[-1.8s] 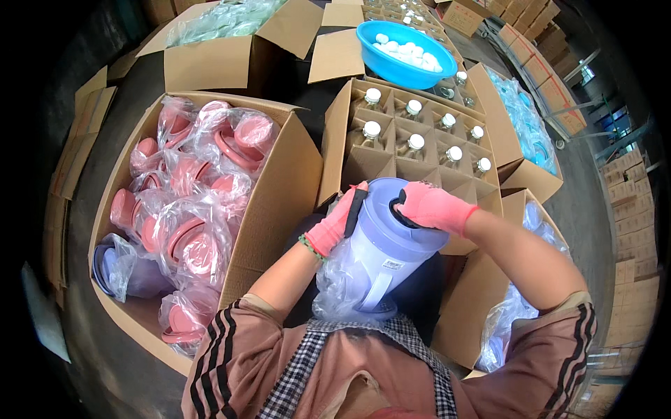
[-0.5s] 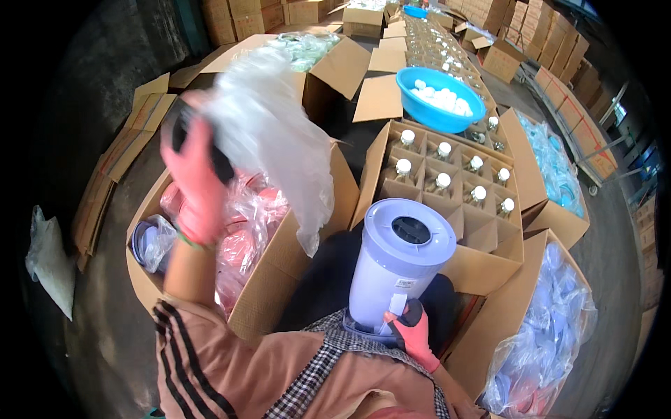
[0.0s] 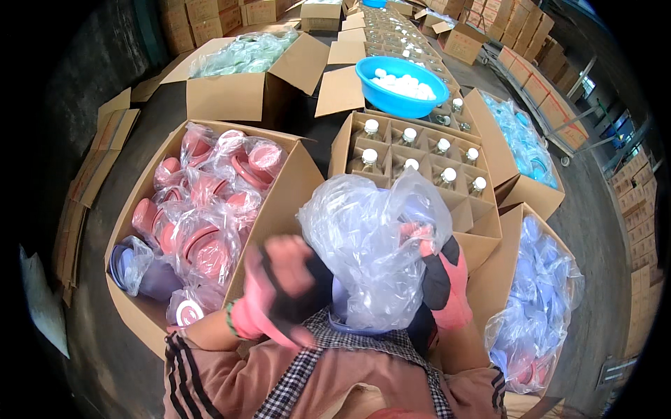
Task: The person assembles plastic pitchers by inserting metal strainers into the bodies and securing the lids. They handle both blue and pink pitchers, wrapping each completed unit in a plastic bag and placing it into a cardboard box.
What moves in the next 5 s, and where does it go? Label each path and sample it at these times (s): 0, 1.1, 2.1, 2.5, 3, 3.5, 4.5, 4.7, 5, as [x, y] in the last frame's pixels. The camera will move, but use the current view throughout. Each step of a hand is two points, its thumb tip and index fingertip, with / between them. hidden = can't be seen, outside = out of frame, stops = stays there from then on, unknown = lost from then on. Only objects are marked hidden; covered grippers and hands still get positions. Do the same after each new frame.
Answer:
blue plastic pitcher: [372, 274] [372, 274] [372, 274] [381, 261] [378, 221] [383, 226] [161, 112] [85, 208] [123, 273]
clear plastic bag: [372, 241] [353, 117] [377, 216] [365, 226] [365, 185] [382, 199] [192, 140] [118, 225] [160, 282]
left hand: [315, 315]/[321, 278] [340, 159]/[333, 141] [319, 246]/[329, 236] [348, 316]/[354, 306] [359, 237]/[366, 248] [371, 285]/[354, 243] [115, 257]/[117, 222] [51, 305]/[39, 292] [92, 311]/[70, 288]
right hand: [416, 244]/[408, 228] [435, 190]/[435, 181] [416, 299]/[413, 287] [424, 251]/[421, 242] [408, 275]/[411, 261] [438, 283]/[443, 255] [234, 97]/[222, 91] [130, 178]/[128, 171] [164, 260]/[160, 245]

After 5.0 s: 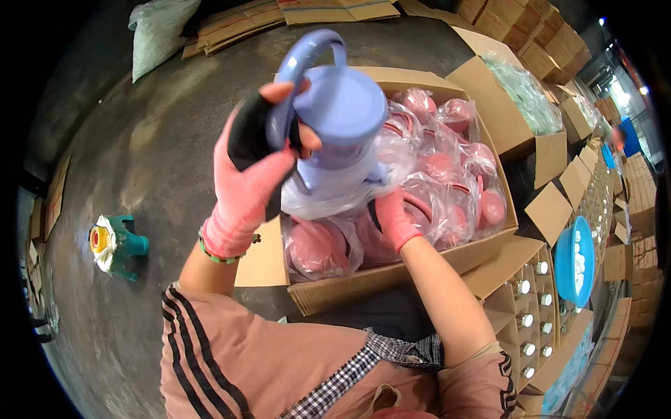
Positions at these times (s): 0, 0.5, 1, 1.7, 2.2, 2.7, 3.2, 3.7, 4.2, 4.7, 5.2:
blue plastic pitcher: [333, 141] [323, 171] [322, 177] [331, 195] stops
clear plastic bag: [341, 183] [330, 183] [332, 188] [326, 199] stops
pink plastic pitcher: [318, 246] [318, 246] [318, 246] [318, 246] [318, 246] [335, 249] [571, 387] [477, 348] [462, 369] [453, 368] [443, 389]
clear plastic bag: [325, 246] [325, 246] [325, 246] [325, 246] [325, 246] [338, 249] [556, 384] [467, 351] [436, 382] [424, 377] [478, 354]
left hand: [286, 151]/[288, 86] [310, 166]/[304, 152] [283, 140]/[290, 152] [394, 189]/[393, 170] [387, 168]/[380, 149] [320, 257]/[328, 242] unknown
right hand: [369, 177]/[376, 159] [522, 378]/[521, 347] [513, 413]/[516, 398] [511, 417]/[506, 401] [543, 379]/[538, 343] outside/[487, 394] [488, 356]/[541, 311] [449, 358]/[462, 348] [494, 412]/[500, 385] [454, 415]/[464, 405] outside

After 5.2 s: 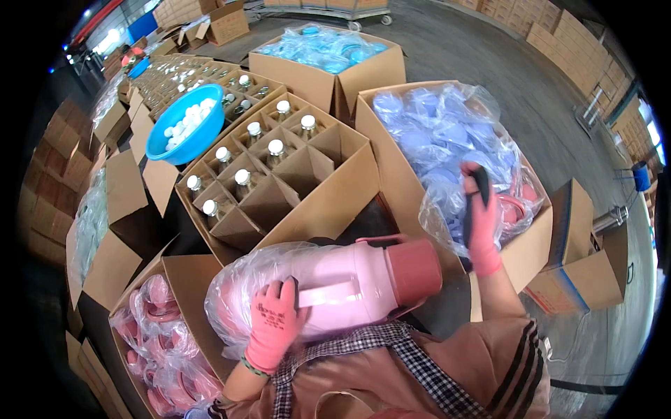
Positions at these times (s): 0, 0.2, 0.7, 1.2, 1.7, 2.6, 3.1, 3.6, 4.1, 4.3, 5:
pink plastic pitcher: [325, 290] [333, 273] [320, 269] [237, 186] [274, 287] [290, 294] [288, 274] stops
clear plastic bag: [257, 293] [262, 287] [249, 339] [298, 319] [287, 341] stops
round pink base lid with black center: [225, 304] [235, 299] [222, 298] [177, 101] [224, 249] [249, 251] [196, 217] [190, 246] [182, 244] [181, 249] [147, 294]
shiny silver liner: [214, 212] [214, 212] [214, 212] [214, 212] [214, 212] [214, 212] [214, 212] [214, 212] [221, 216] [194, 207] [175, 217]
left hand: [307, 302]/[294, 280] [302, 298]/[285, 271] [221, 329]/[219, 325] [299, 354]/[301, 345] [250, 326]/[226, 310] [226, 274]/[210, 257] [193, 245]/[185, 228] [195, 258]/[192, 258] [191, 265]/[186, 257] [182, 263]/[181, 250] [155, 254]/[158, 243]
right hand: [448, 205]/[451, 182] [323, 316]/[303, 280] [341, 234]/[333, 204] [256, 217]/[258, 201] [303, 346]/[297, 329] [283, 213]/[277, 205] [251, 156]/[240, 161] [218, 199]/[219, 187] [222, 215]/[220, 199] [195, 189]/[197, 167] [247, 219]/[244, 190]

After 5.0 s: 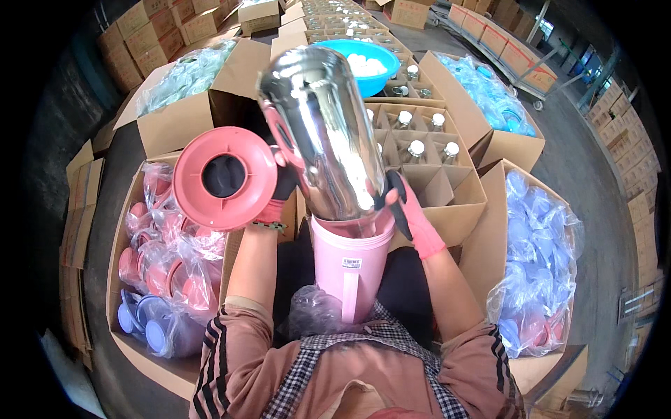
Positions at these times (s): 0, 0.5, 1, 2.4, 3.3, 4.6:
pink plastic pitcher: [350, 264] [350, 256] [352, 249] [354, 266] [345, 264] [350, 272]
round pink base lid with black center: [225, 178] [263, 211] [351, 163] [359, 217] [349, 213] [355, 222]
shiny silver liner: [323, 136] [349, 219] [354, 213] hidden hidden hidden
left hand: [270, 150]/[279, 143] [297, 197]/[307, 194] [323, 160]/[308, 121] [332, 270]/[345, 215] [298, 182]/[322, 187] [314, 193]/[326, 188]
right hand: [377, 191]/[387, 164] [361, 226]/[360, 204] [421, 122]/[378, 129] [385, 263]/[382, 223] [394, 182]/[371, 194] [391, 189]/[370, 189]

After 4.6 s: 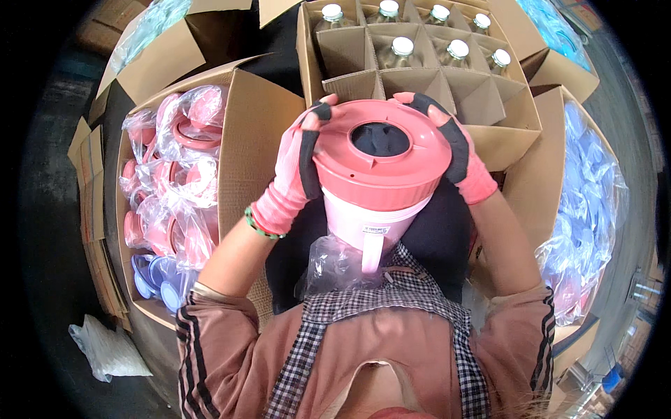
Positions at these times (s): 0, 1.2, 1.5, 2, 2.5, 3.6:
pink plastic pitcher: [372, 218] [375, 216] [374, 213] [367, 200] [373, 213] [369, 227]
round pink base lid with black center: [380, 148] [379, 143] [378, 140] [370, 127] [376, 142] [374, 154]
left hand: [314, 111]/[335, 99] [333, 200]/[334, 136] [335, 203]/[345, 135] [311, 95]/[328, 89] [341, 193]/[332, 121] [334, 203]/[337, 157]
right hand: [433, 102]/[401, 98] [409, 208]/[412, 142] [407, 200]/[411, 149] [422, 105]/[409, 95] [424, 150]/[421, 112] [400, 210]/[409, 165]

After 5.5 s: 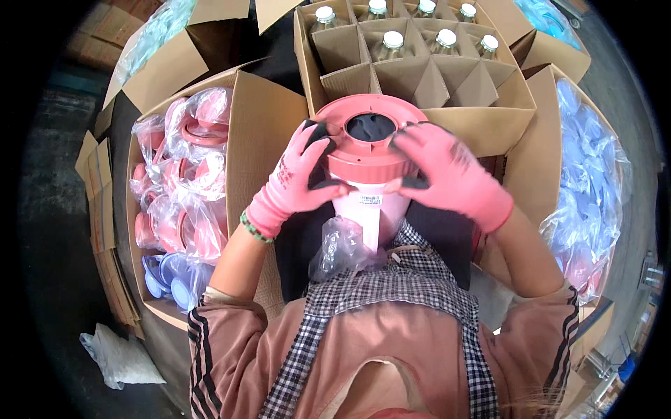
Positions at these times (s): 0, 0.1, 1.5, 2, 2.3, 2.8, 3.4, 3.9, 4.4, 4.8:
pink plastic pitcher: [370, 204] [370, 203] [367, 199] [373, 202] [364, 202] [373, 199] [369, 205] [378, 186] [409, 187] [378, 198]
clear plastic bag: [341, 249] [341, 249] [341, 249] [341, 249] [341, 249] [341, 249] [341, 249] [348, 245] [171, 176] [122, 193]
round pink base lid with black center: [370, 134] [371, 134] [369, 144] [375, 145] [372, 148] [375, 155] [353, 156] [372, 142] [448, 131] [389, 157]
left hand: [342, 190]/[331, 140] [343, 198]/[333, 135] [320, 116]/[335, 101] [336, 143]/[324, 113] [325, 113]/[353, 100] [326, 120]/[354, 107] [285, 135]/[312, 128] [346, 243]/[346, 197] [71, 217]/[61, 207] unknown
right hand: [390, 187]/[395, 145] [400, 173]/[397, 126] [416, 134]/[407, 121] [420, 107]/[404, 99] [398, 139]/[400, 111] [377, 155]/[383, 154] [378, 138]/[381, 140] [361, 233]/[353, 224] [399, 240]/[396, 234] [373, 257]/[369, 253]

